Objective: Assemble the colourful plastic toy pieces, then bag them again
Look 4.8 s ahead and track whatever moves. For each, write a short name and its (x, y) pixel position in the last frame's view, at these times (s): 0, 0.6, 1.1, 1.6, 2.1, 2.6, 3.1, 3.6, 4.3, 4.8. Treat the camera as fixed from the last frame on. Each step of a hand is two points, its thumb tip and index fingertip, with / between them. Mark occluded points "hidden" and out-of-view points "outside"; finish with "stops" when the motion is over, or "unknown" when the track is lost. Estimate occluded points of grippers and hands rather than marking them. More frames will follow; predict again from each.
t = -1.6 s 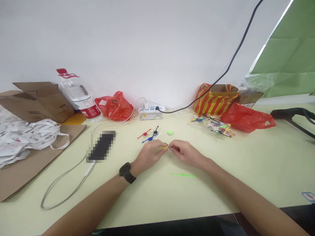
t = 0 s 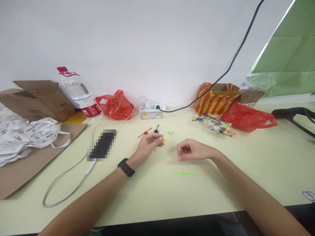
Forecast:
green plastic stick: (184, 174) (180, 167) (180, 166) (180, 166) (180, 166) (178, 163) (176, 151) (177, 139) (180, 133) (178, 134)
left hand: (163, 139)/(163, 138) (158, 136)/(161, 136) (166, 144)/(166, 142) (167, 144)/(167, 142) (165, 142)/(165, 140) (163, 139)/(165, 136) (162, 138)/(164, 135) (162, 139)/(164, 137) (164, 143)/(160, 131) (166, 151)/(168, 144)
right hand: (179, 161)/(183, 160) (181, 171)/(180, 168) (174, 153)/(170, 149) (175, 144)/(172, 133) (175, 150)/(182, 158) (179, 166)/(179, 165) (178, 152)/(180, 153) (179, 140)/(180, 139) (182, 133)/(181, 134) (181, 136)/(177, 136)

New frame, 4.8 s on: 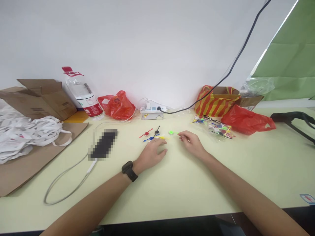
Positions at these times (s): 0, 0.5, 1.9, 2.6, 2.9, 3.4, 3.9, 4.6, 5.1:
green plastic stick: (179, 135) (177, 145) (169, 148) (169, 149) (168, 151) (171, 148) (170, 145) (165, 140) (166, 141)
green plastic disc: (171, 132) (168, 148) (169, 148) (169, 149) (168, 151) (171, 148) (170, 144) (165, 140) (166, 141)
left hand: (167, 151)/(169, 145) (169, 154)/(168, 139) (174, 154)/(173, 147) (171, 152)/(172, 149) (169, 154)/(171, 153) (172, 152)/(171, 149) (169, 147)/(169, 143) (164, 139)/(166, 140) (164, 141)/(166, 139)
right hand: (182, 137)/(178, 137) (185, 142)/(183, 147) (176, 146)/(175, 148) (174, 152)/(174, 152) (174, 153)/(173, 154) (174, 145)/(173, 145) (178, 141)/(178, 125) (180, 136)/(182, 153) (175, 142)/(175, 147)

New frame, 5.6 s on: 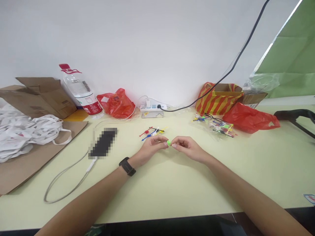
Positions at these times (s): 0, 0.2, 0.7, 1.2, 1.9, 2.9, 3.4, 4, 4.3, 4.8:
yellow plastic spinner toy: (159, 131) (159, 131) (159, 131) (159, 131) (159, 131) (159, 131) (170, 137) (172, 139) (169, 142) (168, 143)
green plastic stick: (169, 143) (167, 140) (165, 139) (154, 129) (154, 137) (163, 154) stops
green plastic disc: (169, 143) (167, 140) (165, 139) (154, 129) (154, 137) (163, 154) stops
red plastic spinner toy: (146, 132) (146, 132) (146, 132) (146, 132) (147, 132) (164, 144) stops
blue plastic spinner toy: (149, 136) (149, 136) hidden hidden (149, 136) (159, 149) (157, 147) (156, 148) (156, 148) (159, 150)
black plastic spinner toy: (157, 130) (157, 130) (157, 130) (157, 130) (157, 130) (173, 145) stops
white plastic spinner toy: (154, 133) (154, 133) (154, 133) (154, 133) (154, 133) (167, 150) stops
left hand: (168, 145)/(168, 141) (168, 143)/(167, 139) (167, 141)/(166, 137) (156, 131)/(154, 128) (158, 140)/(153, 132) (170, 161)/(172, 138) (168, 160)/(169, 136) (163, 142)/(162, 133) (167, 148)/(167, 137) (163, 140)/(164, 132)
right hand: (173, 145)/(172, 147) (175, 138)/(173, 134) (195, 123)/(199, 142) (187, 126)/(186, 140) (179, 134)/(179, 145) (173, 150)/(169, 145) (177, 139)/(175, 140) (180, 136)/(180, 134) (177, 141)/(177, 140) (173, 145)/(171, 145)

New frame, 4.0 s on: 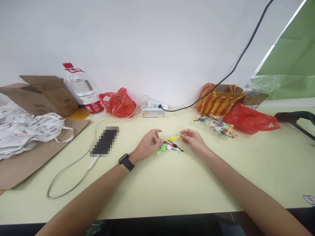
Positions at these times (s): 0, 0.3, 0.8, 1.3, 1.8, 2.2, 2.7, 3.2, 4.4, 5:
left hand: (163, 141)/(163, 133) (167, 147)/(168, 137) (163, 139)/(164, 132) (165, 140)/(168, 143) (164, 142)/(167, 141) (165, 145)/(168, 144) (162, 141)/(166, 140) (165, 145)/(169, 143) (168, 148)/(168, 147) (170, 150)/(167, 146)
right hand: (180, 135)/(181, 134) (177, 140)/(177, 139) (174, 145)/(172, 144) (175, 140)/(173, 145) (173, 146)/(171, 146) (174, 146)/(172, 144) (173, 146)/(172, 145) (173, 146)/(171, 145) (172, 153)/(168, 144) (172, 152)/(173, 152)

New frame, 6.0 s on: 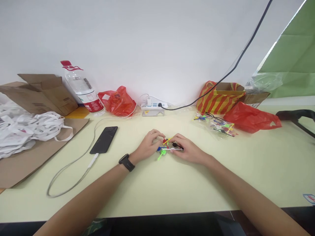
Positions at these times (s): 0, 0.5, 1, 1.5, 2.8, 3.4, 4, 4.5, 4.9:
green plastic stick: (163, 152) (163, 152) (163, 152) (163, 152) (165, 155) (165, 155) (165, 160) (167, 157) (167, 156)
green plastic disc: (163, 152) (163, 152) (163, 152) (163, 152) (165, 155) (165, 155) (165, 160) (167, 157) (167, 156)
left hand: (163, 141)/(166, 139) (164, 142)/(167, 140) (163, 149)/(164, 148) (163, 148)/(163, 149) (163, 153)/(169, 154) (157, 152)/(166, 152) (158, 154)/(160, 153) (159, 153)/(154, 154) (157, 152)/(154, 155)
right hand: (173, 152)/(169, 146) (173, 152)/(169, 146) (173, 152)/(171, 148) (173, 152)/(170, 148) (178, 151)/(175, 151) (179, 151)/(175, 152) (180, 151)/(176, 151) (175, 156)/(179, 156) (177, 160)/(181, 160)

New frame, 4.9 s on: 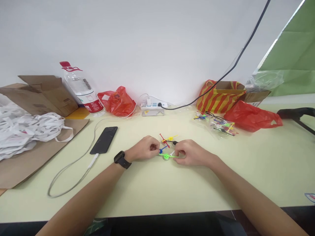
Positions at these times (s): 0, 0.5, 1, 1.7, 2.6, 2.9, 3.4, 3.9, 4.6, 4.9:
green plastic stick: (166, 156) (165, 160) (178, 160) (181, 142) (182, 156) (181, 149) (174, 143) (169, 151) (167, 153) (167, 153)
green plastic disc: (166, 156) (165, 160) (178, 160) (180, 141) (182, 156) (181, 149) (174, 143) (169, 151) (167, 153) (167, 153)
left hand: (157, 152)/(154, 154) (162, 152)/(160, 151) (161, 153)/(163, 152) (163, 151)/(164, 148) (163, 149)/(169, 146) (162, 149)/(168, 146) (162, 149)/(168, 146) (161, 149)/(167, 147) (163, 149)/(167, 146) (164, 149)/(167, 146)
right hand: (177, 159)/(181, 159) (178, 163)/(178, 164) (178, 157)/(179, 155) (182, 133)/(182, 135) (178, 147)/(179, 149) (179, 139)/(179, 144) (176, 139)/(176, 140) (170, 146)/(168, 146) (180, 144)/(179, 146) (181, 144)/(179, 145)

